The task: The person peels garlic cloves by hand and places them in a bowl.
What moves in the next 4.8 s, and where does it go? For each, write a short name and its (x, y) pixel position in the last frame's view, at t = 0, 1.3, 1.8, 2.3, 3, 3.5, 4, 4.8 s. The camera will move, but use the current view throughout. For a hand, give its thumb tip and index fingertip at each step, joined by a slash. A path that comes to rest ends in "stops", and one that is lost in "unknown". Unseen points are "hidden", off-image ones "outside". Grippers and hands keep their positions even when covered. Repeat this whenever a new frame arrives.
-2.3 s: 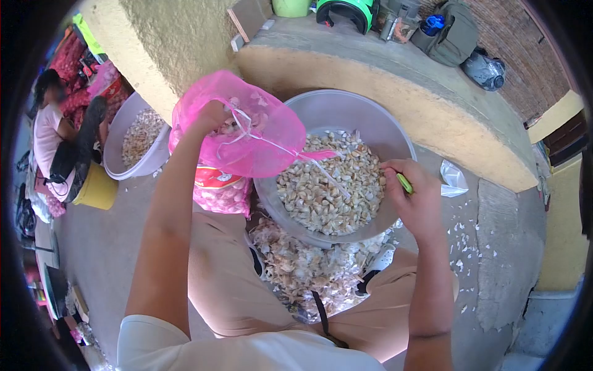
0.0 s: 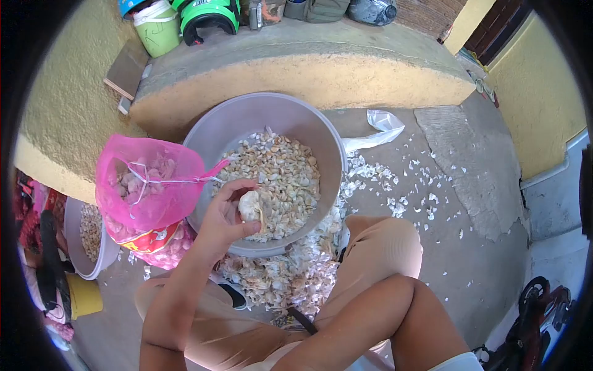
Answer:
green and yellow utility knife: hidden (250, 191) (239, 213) (246, 227) (259, 278) (243, 222) (238, 225) (265, 189)
white garlic bulb: hidden (215, 201) (204, 204) (208, 215) (204, 213) (220, 222) (221, 225) (215, 224)

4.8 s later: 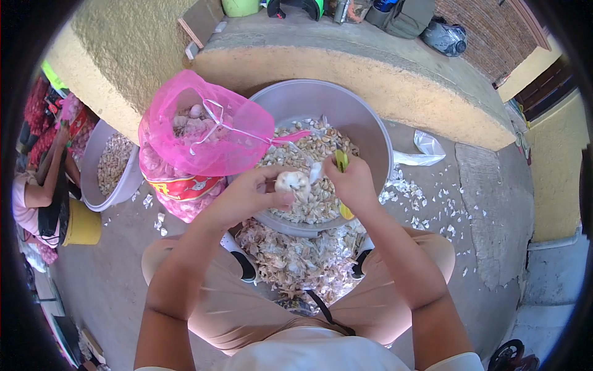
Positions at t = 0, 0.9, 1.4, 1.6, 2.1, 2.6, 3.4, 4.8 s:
green and yellow utility knife: (343, 169) (327, 191) (333, 207) (331, 215) (341, 201) (333, 193) (331, 196) (326, 193)
white garlic bulb: (293, 185) (306, 178) (308, 180) (303, 192) (310, 193) (309, 181) (310, 183) (306, 196)
left hand: (291, 194)/(296, 174) (295, 185)/(290, 172) (274, 176)/(269, 182) (270, 188)/(267, 196) (281, 234)/(279, 230) (297, 185)/(292, 172) (296, 189)/(287, 186) (288, 204)/(292, 194)
right hand: (325, 165)/(327, 171) (301, 187)/(310, 174) (318, 183)/(309, 170) (317, 191)/(303, 179) (317, 196)/(313, 181) (304, 195)/(314, 178) (306, 196)/(316, 179) (301, 197)/(307, 195)

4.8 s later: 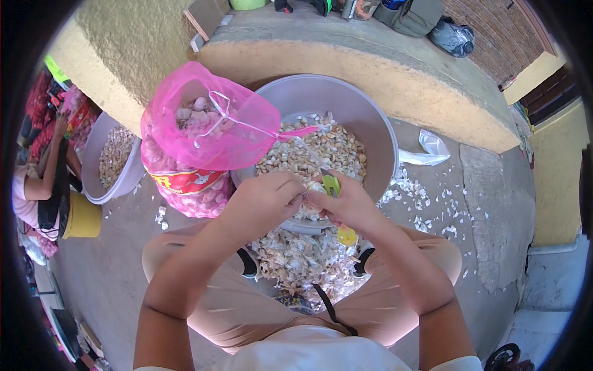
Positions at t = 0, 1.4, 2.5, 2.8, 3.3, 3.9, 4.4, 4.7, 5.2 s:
green and yellow utility knife: (334, 190) (330, 194) (337, 195) (350, 184) (331, 191) (355, 170) (350, 152) (347, 154) (369, 166)
white garlic bulb: (313, 193) (312, 193) (301, 190) (314, 177) (308, 185) (322, 167) (326, 144) (329, 147) (340, 176)
left hand: (294, 201)/(300, 191) (297, 198)/(294, 191) (292, 178)/(290, 177) (292, 183)/(293, 173) (312, 200)/(309, 181) (325, 182)/(321, 166) (330, 158)/(319, 145) (331, 159)/(321, 149) (343, 190)/(339, 175)
right hand: (308, 194)/(314, 192) (311, 205)/(311, 184) (311, 195)/(307, 183) (322, 189)/(324, 173) (317, 194)/(317, 178) (335, 171)/(337, 155) (337, 152)/(339, 142) (339, 156)/(342, 145) (351, 166)/(355, 161)

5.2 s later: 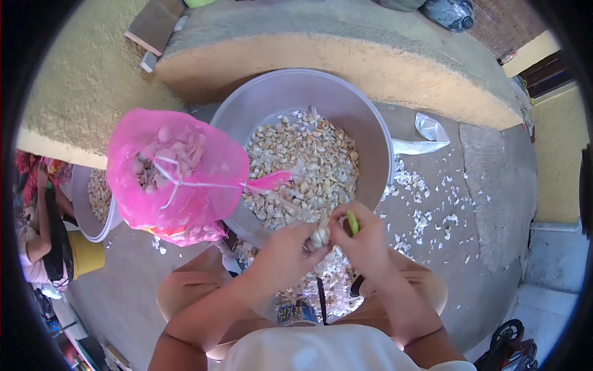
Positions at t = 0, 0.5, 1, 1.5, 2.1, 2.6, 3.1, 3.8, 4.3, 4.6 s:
green and yellow utility knife: (353, 223) (359, 251) (360, 259) (327, 292) (349, 308) (347, 304) (329, 301) (349, 299) (353, 311) (356, 313)
white garlic bulb: (319, 237) (297, 247) (330, 241) (298, 282) (320, 304) (322, 300) (307, 299) (317, 295) (325, 307) (328, 313)
left hand: (324, 253)/(318, 231) (298, 259)/(304, 236) (323, 251)/(328, 237) (295, 287)/(296, 278) (303, 300)/(304, 297) (310, 304)/(306, 289) (288, 300)/(284, 292) (295, 292)/(299, 277) (322, 314)/(320, 305) (322, 318)/(323, 312)
right hand: (332, 225)/(337, 217) (346, 262)/(346, 251) (326, 269)/(337, 226) (294, 301)/(291, 267) (318, 319)/(312, 287) (319, 316)/(319, 281) (304, 315)/(301, 282) (317, 308)/(312, 271) (325, 320)/(318, 284) (330, 321)/(319, 288)

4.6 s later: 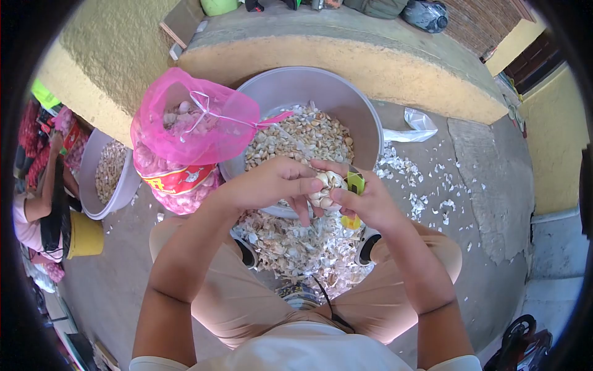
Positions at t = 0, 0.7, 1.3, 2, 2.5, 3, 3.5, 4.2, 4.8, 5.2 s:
green and yellow utility knife: (354, 190) (357, 181) (353, 171) (343, 159) (345, 173) (334, 154) (339, 160) (333, 154) (336, 179) (339, 170)
white garlic bulb: (327, 189) (328, 171) (337, 180) (333, 177) (344, 154) (336, 166) (326, 180) (328, 169) (330, 161) (324, 150)
small cluster of garlic cloves: hidden (317, 159) (308, 155) (309, 161) (307, 142) (304, 156) (309, 154) (306, 157) hidden hidden
left hand: (321, 182)/(323, 198) (320, 164)/(324, 159) (310, 162)/(307, 155) (312, 161)/(307, 162) (304, 143)/(306, 141) (308, 156)/(306, 152) (303, 150)/(307, 150) (310, 156)/(306, 156) (295, 129)/(292, 119) (335, 149)/(325, 147)
right hand: (329, 194)/(317, 166) (334, 179)/(326, 152) (326, 169)/(327, 160) (315, 159)/(321, 159) (341, 132)/(333, 137) (306, 157)/(313, 159) (319, 149)/(316, 155) (309, 155)/(313, 156) (329, 139)/(323, 147) (334, 138)/(324, 135)

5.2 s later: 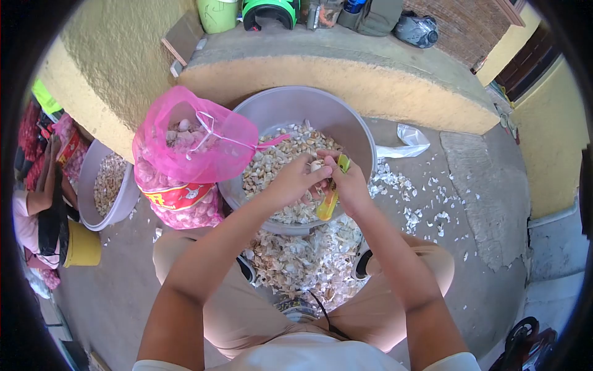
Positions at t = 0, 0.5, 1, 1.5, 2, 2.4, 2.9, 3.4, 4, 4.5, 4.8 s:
green and yellow utility knife: (334, 187) (344, 168) (340, 189) (323, 206) (332, 179) (347, 167) (345, 206) (334, 182) (334, 199) (329, 193) (329, 192)
white garlic bulb: (319, 169) (311, 167) (318, 174) (299, 167) (302, 173) (314, 186) (307, 175) (304, 179) (305, 173) (301, 180) (295, 190)
left hand: (329, 168)/(320, 166) (312, 173)/(309, 162) (313, 189)/(315, 167) (297, 183)/(298, 155) (305, 185)/(302, 163) (309, 196)/(309, 175) (307, 187)/(303, 166) (307, 179)/(302, 174) (290, 161)/(302, 168) (313, 182)/(306, 177) (314, 186)/(311, 188)
right hand: (328, 157)/(319, 155) (328, 159)/(339, 163) (341, 148)/(337, 158) (314, 212)/(315, 205) (317, 180)/(323, 171) (331, 176)/(339, 177) (319, 170)/(320, 178) (316, 170)/(316, 174) (321, 165)/(316, 172) (311, 171)/(311, 173) (308, 176)/(308, 177)

